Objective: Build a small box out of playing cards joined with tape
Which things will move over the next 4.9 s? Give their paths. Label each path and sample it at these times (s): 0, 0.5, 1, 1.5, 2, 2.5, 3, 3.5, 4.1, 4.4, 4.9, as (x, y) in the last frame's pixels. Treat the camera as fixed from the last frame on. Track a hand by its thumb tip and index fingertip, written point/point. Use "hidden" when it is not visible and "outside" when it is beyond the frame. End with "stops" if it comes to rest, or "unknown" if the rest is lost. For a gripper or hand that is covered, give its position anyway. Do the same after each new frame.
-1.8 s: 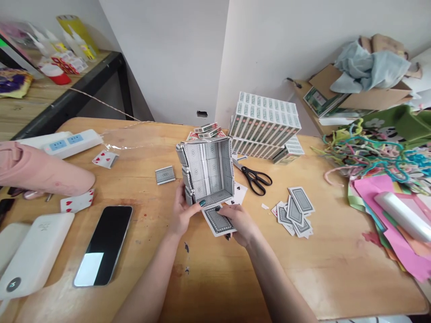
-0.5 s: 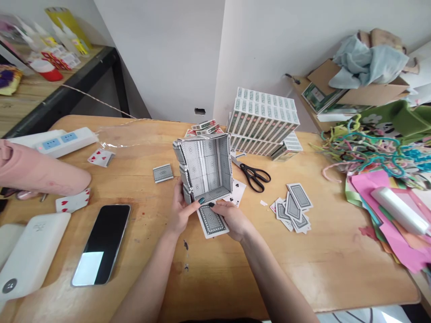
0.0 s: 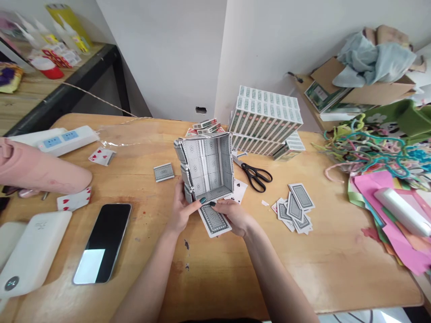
box made of playing cards: (205, 168) (207, 169) (207, 169) (208, 170) (212, 168) (228, 160) (226, 177) (235, 189) (234, 189) (232, 189) (236, 194)
ace of hearts playing card: (215, 219) (214, 222) (215, 220) (212, 205) (209, 179) (196, 136) (214, 146) (223, 156) (224, 153) (222, 158) (225, 187)
left hand: (202, 199)/(190, 175) (203, 200)/(193, 178) (203, 198)/(193, 176) (198, 208)/(204, 188) (211, 192)/(216, 192) (212, 157)/(210, 157) (215, 169)/(219, 171) (223, 175)/(222, 181) (222, 208)/(217, 170) (218, 204)/(214, 178) (219, 206)/(218, 179)
right hand: (208, 207)/(206, 209) (209, 212)/(205, 213) (209, 210)/(207, 212) (213, 197)/(208, 205) (224, 205)/(221, 202) (232, 172)/(233, 167) (241, 168)/(241, 159) (236, 174)/(235, 173) (235, 175)/(237, 171) (232, 175)/(231, 173) (237, 177)/(227, 175)

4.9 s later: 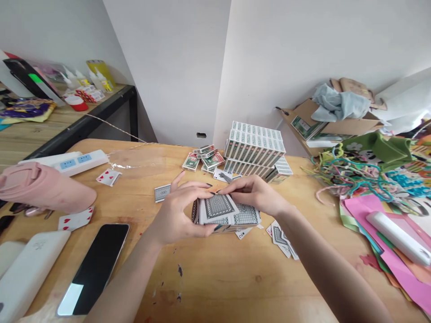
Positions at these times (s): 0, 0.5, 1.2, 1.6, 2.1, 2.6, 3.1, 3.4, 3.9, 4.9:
box made of playing cards: (229, 214) (237, 221) (239, 229) (236, 226) (232, 216) (231, 216) (233, 220) (236, 227) (236, 233) (237, 230)
ace of hearts playing card: (220, 207) (228, 225) (228, 236) (226, 238) (226, 238) (229, 240) (231, 237) (231, 241) (228, 254) (220, 235)
left hand: (214, 226)/(213, 200) (227, 239)/(223, 211) (231, 244)/(217, 221) (226, 239)/(215, 230) (224, 225)/(219, 234) (225, 218)/(222, 238) (225, 213)/(226, 229) (222, 219)/(224, 231) (217, 230)/(233, 246) (223, 263)/(228, 212)
right hand: (229, 198)/(221, 196) (227, 210)/(223, 206) (228, 218)/(225, 219) (233, 227)/(227, 224) (236, 222)/(228, 224) (245, 220)/(236, 228) (240, 216)/(232, 224) (236, 219)/(231, 225) (235, 228)/(229, 235) (238, 218)/(226, 207)

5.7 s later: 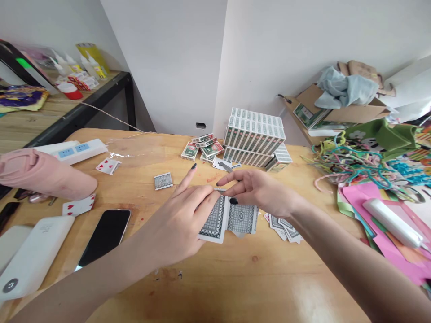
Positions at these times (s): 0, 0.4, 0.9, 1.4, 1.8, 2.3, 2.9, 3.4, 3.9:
box made of playing cards: (232, 214) (232, 209) (230, 204) (222, 196) (214, 183) (217, 200) stops
ace of hearts playing card: (214, 218) (215, 208) (214, 197) (209, 166) (181, 164) (187, 201) (185, 204) hidden hidden
left hand: (209, 218)/(221, 200) (211, 212)/(225, 195) (205, 202)/(223, 196) (214, 170)/(216, 163) (190, 166)/(190, 171) (191, 204)/(191, 210) (187, 203)/(192, 203) (190, 202)/(192, 197) (191, 202)/(193, 196)
right hand: (232, 205)/(218, 187) (234, 197)/(221, 182) (231, 181)/(223, 172) (241, 195)/(231, 185) (242, 198)/(236, 184) (239, 195)/(237, 188) (202, 207)/(195, 199) stops

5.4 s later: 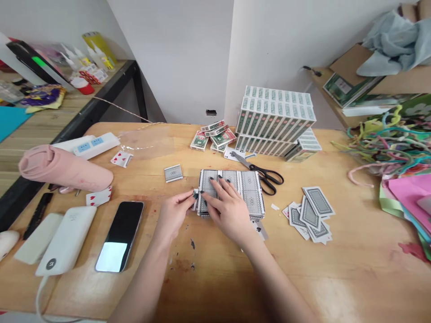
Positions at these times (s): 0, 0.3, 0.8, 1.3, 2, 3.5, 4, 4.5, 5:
left hand: (199, 195)/(198, 189) (200, 194)/(199, 190) (203, 195)/(205, 193) (199, 195)/(200, 188) (198, 196)/(202, 189) (197, 204)/(198, 193) (196, 208)/(196, 196) (196, 212)/(197, 201) (199, 203)/(197, 196)
right hand: (210, 202)/(203, 196) (207, 203)/(202, 196) (207, 203)/(203, 196) (207, 203)/(205, 193) (207, 202)/(203, 192) (202, 210)/(199, 195) stops

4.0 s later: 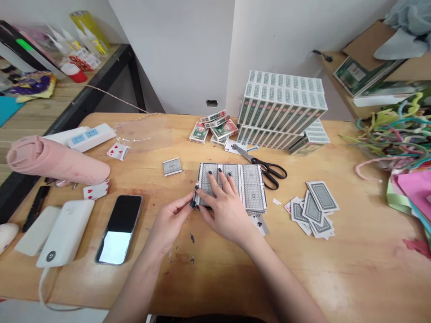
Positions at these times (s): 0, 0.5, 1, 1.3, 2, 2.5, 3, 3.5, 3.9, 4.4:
box made of playing cards: (232, 188) (232, 186) (232, 186) (232, 187) (232, 187) (231, 187) (232, 187) (232, 187) (234, 186) (228, 198)
left hand: (195, 203)/(195, 191) (195, 207)/(197, 195) (198, 197)/(196, 191) (197, 195)/(196, 189) (198, 192)/(202, 190) (199, 192)/(199, 190) (200, 191)/(202, 189) (197, 194)/(201, 191) (204, 195)/(206, 193) (210, 214)/(212, 199)
right hand: (202, 206)/(197, 191) (201, 208)/(197, 189) (201, 208)/(198, 190) (200, 208)/(198, 189) (201, 209)/(204, 185) (201, 209)/(203, 185) (201, 209)/(204, 182) (197, 215)/(201, 183) (253, 182)/(263, 172) (258, 181)/(257, 172)

